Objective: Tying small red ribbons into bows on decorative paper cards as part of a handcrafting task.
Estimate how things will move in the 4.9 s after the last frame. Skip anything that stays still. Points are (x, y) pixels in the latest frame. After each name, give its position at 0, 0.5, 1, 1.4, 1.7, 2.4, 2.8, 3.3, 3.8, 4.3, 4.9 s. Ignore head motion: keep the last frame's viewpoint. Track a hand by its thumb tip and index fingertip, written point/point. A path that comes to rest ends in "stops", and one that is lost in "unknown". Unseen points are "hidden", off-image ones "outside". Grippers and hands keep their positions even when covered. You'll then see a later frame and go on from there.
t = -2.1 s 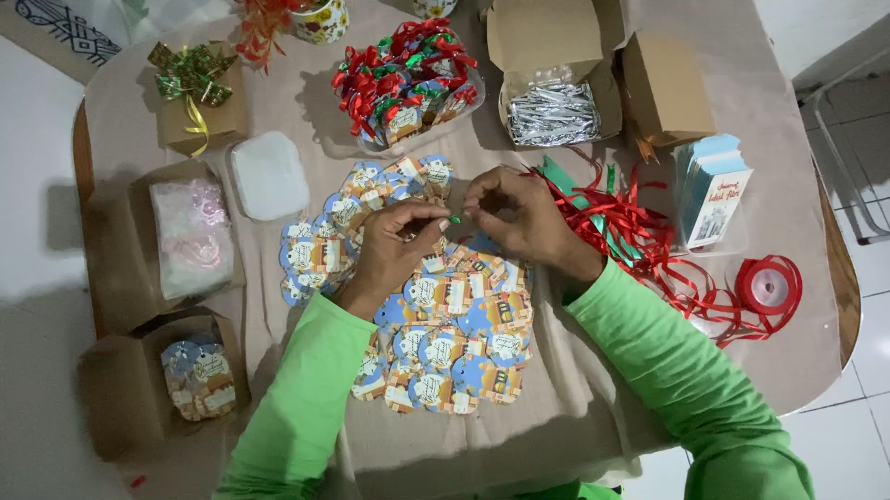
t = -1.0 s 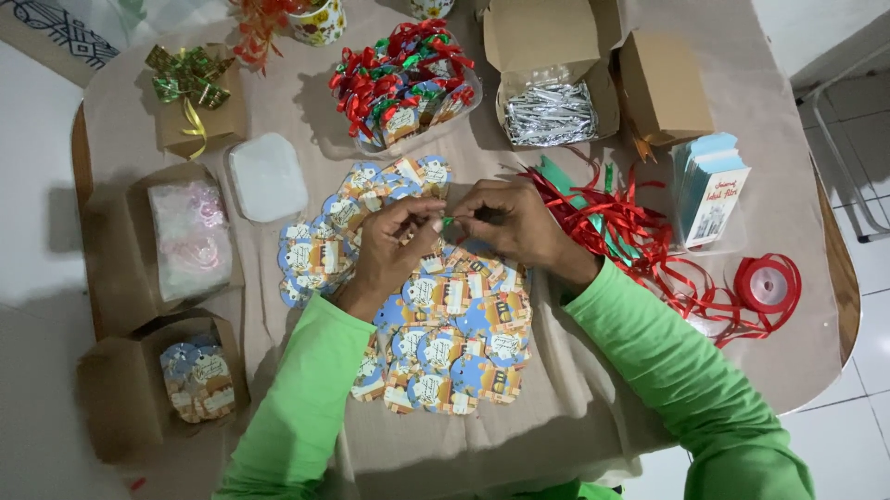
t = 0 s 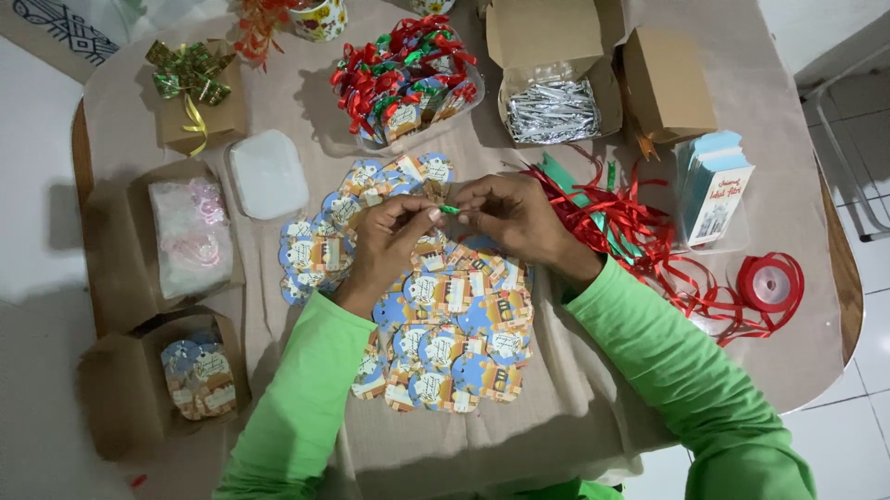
small green ribbon bow: (449, 210) (448, 211) (446, 209) (444, 210) (444, 206) (441, 207) (434, 201) (433, 199) (426, 192) (424, 190) (435, 201)
silver twist tie: hidden hidden hidden hidden hidden hidden hidden (557, 87) (488, 145) (422, 200) (429, 197)
left hand: (436, 210)/(440, 211) (436, 211)/(442, 213) (433, 211)/(441, 212) (434, 209)/(441, 211) (433, 211)/(442, 212) (430, 211)/(438, 210) (423, 203)/(431, 205) (421, 202)/(429, 204) (412, 195)/(418, 194) (410, 195)/(418, 192) (429, 207)/(435, 209)
right hand: (453, 224)/(446, 207) (457, 216)/(453, 209) (460, 217)/(455, 215) (480, 184)/(472, 179) (579, 97)/(567, 107) (563, 89)/(570, 100) (570, 86)/(565, 96) (564, 97)/(560, 82) (473, 179)/(465, 170) (435, 213)/(441, 192) (437, 215)/(448, 180)

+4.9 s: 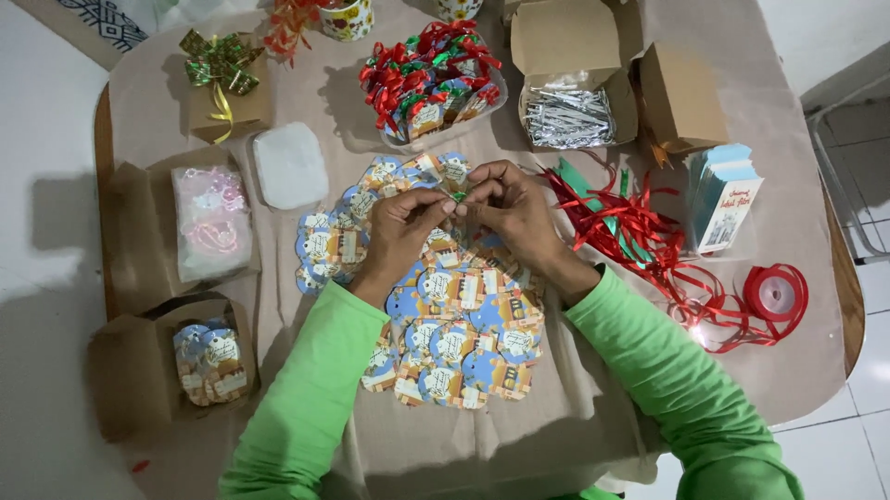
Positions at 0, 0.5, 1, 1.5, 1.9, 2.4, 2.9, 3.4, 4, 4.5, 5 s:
small green ribbon bow: (458, 196) (459, 196) (459, 196) (462, 199) (467, 207) (468, 207) (462, 206) (466, 210) (463, 219) (470, 217) (465, 208)
silver twist tie: (452, 192) (472, 189) hidden hidden hidden hidden hidden hidden hidden hidden hidden
left hand: (452, 201)/(457, 204) (447, 202)/(453, 201) (445, 202)/(453, 202) (452, 202)/(459, 199) (461, 213)/(469, 193) (456, 211)/(462, 215) (450, 206)/(457, 214) (454, 209)/(457, 217) (454, 211)/(458, 222) (454, 201)/(461, 205) (450, 197)/(459, 202)
right hand: (459, 210)/(470, 177) (478, 194)/(483, 161) (537, 142)/(528, 141) (468, 201)/(464, 195) (470, 207)/(468, 202) (470, 215)/(471, 206) (489, 183)/(479, 198) (477, 212)/(475, 204) (469, 231)/(466, 219) (472, 219)/(473, 208) (466, 213)/(468, 205)

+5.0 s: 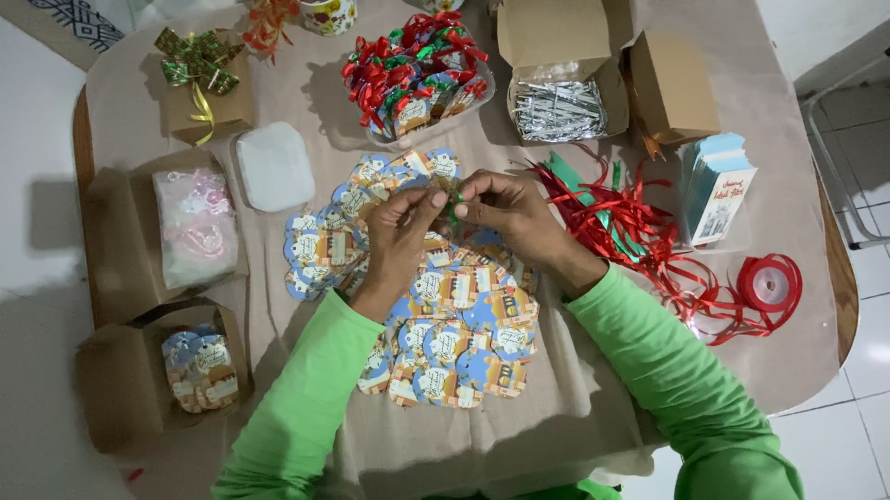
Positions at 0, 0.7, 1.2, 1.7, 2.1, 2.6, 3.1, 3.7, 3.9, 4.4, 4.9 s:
small green ribbon bow: (453, 206) (457, 189) (451, 189) (457, 197) (459, 201) (460, 204) (461, 210) (458, 218) stops
left hand: (438, 194)/(448, 199) (454, 206)/(451, 181) (445, 199)/(435, 168) (455, 213)/(446, 173) (458, 215)/(450, 173) (456, 220)/(447, 171) (454, 222)/(444, 165) (454, 226)/(434, 155) (452, 226)/(428, 154) (439, 216)/(424, 152) (453, 204)/(464, 199)
right hand: (454, 211)/(455, 203) (452, 201)/(461, 195) (456, 211)/(459, 182) (463, 213)/(461, 182) (467, 220)/(458, 180) (468, 202)/(459, 182) (465, 198)/(466, 210) (456, 220)/(461, 216) (458, 217)/(462, 210) (463, 211)/(467, 194) (459, 216)/(464, 194)

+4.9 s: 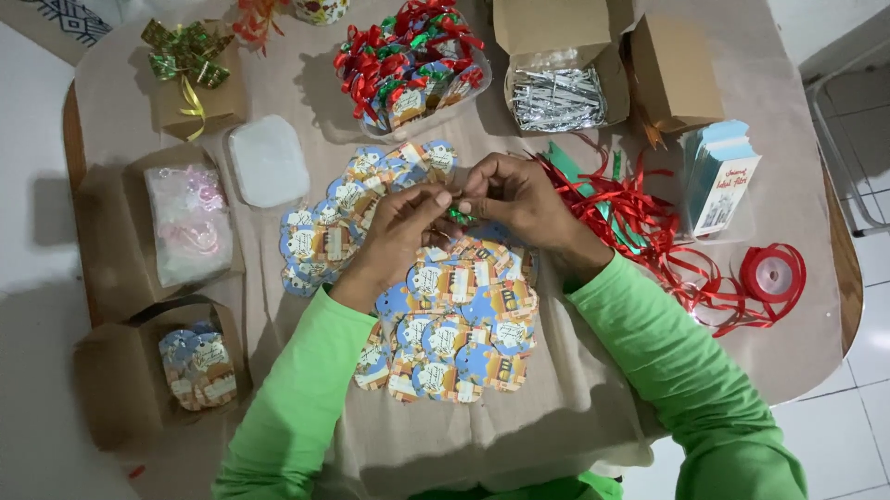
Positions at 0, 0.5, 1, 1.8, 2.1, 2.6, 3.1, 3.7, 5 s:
small green ribbon bow: (460, 215) (460, 212) (454, 219) (457, 205) (458, 205) (455, 204) (446, 190) (442, 187) (437, 186)
left hand: (450, 197)/(461, 192) (461, 221)/(462, 189) (448, 223)/(456, 181) (456, 217)/(458, 186) (455, 205)/(463, 195) (446, 205)/(455, 202) (434, 197)/(440, 190) (430, 195)/(435, 187) (428, 192)/(430, 191)
right hand: (456, 210)/(461, 187) (459, 206)/(465, 185) (453, 224)/(455, 202) (458, 222)/(454, 194) (452, 222)/(452, 198) (468, 208)/(470, 186) (547, 99)/(563, 109) (580, 77)/(574, 87) (435, 204)/(435, 186)

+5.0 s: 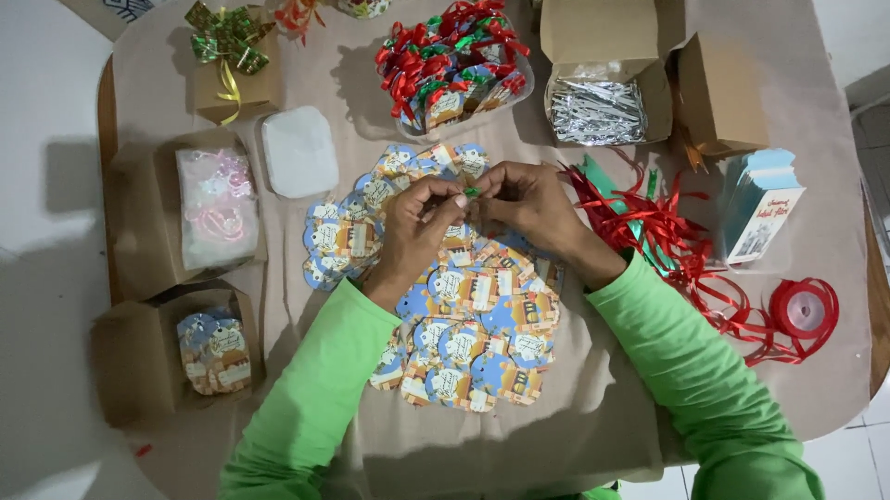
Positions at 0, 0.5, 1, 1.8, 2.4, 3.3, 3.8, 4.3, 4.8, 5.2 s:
small green ribbon bow: (471, 192) (474, 189) (469, 201) (465, 208) hidden hidden (467, 209) (468, 209) (462, 200) (464, 203)
silver twist tie: (473, 203) (475, 204) (467, 192) hidden hidden hidden (474, 205) (472, 205) (477, 185) (474, 188)

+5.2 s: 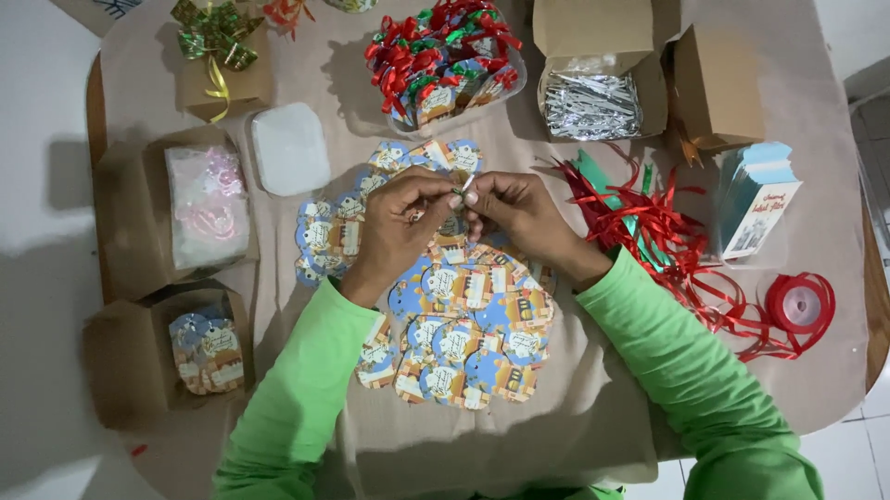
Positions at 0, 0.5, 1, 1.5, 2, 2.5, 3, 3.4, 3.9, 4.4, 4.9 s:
small green ribbon bow: (458, 199) (458, 202) (464, 200) (451, 185) (441, 171) (434, 169) (392, 151) (388, 154) (411, 162) (417, 167) (428, 168)
silver twist tie: (467, 183) (467, 180) (461, 188) (455, 181) (451, 175) hidden hidden hidden hidden hidden hidden
blue and orange paper card: hidden hidden hidden hidden hidden hidden (451, 226) (445, 198) (454, 174) (451, 179) (445, 194)
left hand: (453, 198)/(459, 189) (449, 188)/(451, 192) (451, 191)/(460, 191) (446, 189)/(448, 185) (425, 176)/(429, 174) (427, 178)/(430, 177) (389, 163)/(396, 163) (386, 164)/(391, 165) (399, 169)/(404, 173) (408, 173)/(408, 173) (421, 174)/(422, 171)
right hand: (461, 192)/(461, 205) (459, 198)/(459, 203) (467, 200)/(463, 201) (470, 198)/(472, 181) (441, 246)/(455, 212) (432, 257)/(449, 216) (441, 247)/(446, 213) (458, 216)/(455, 204) (474, 178)/(472, 178) (469, 180)/(471, 181) (461, 198)/(463, 196)

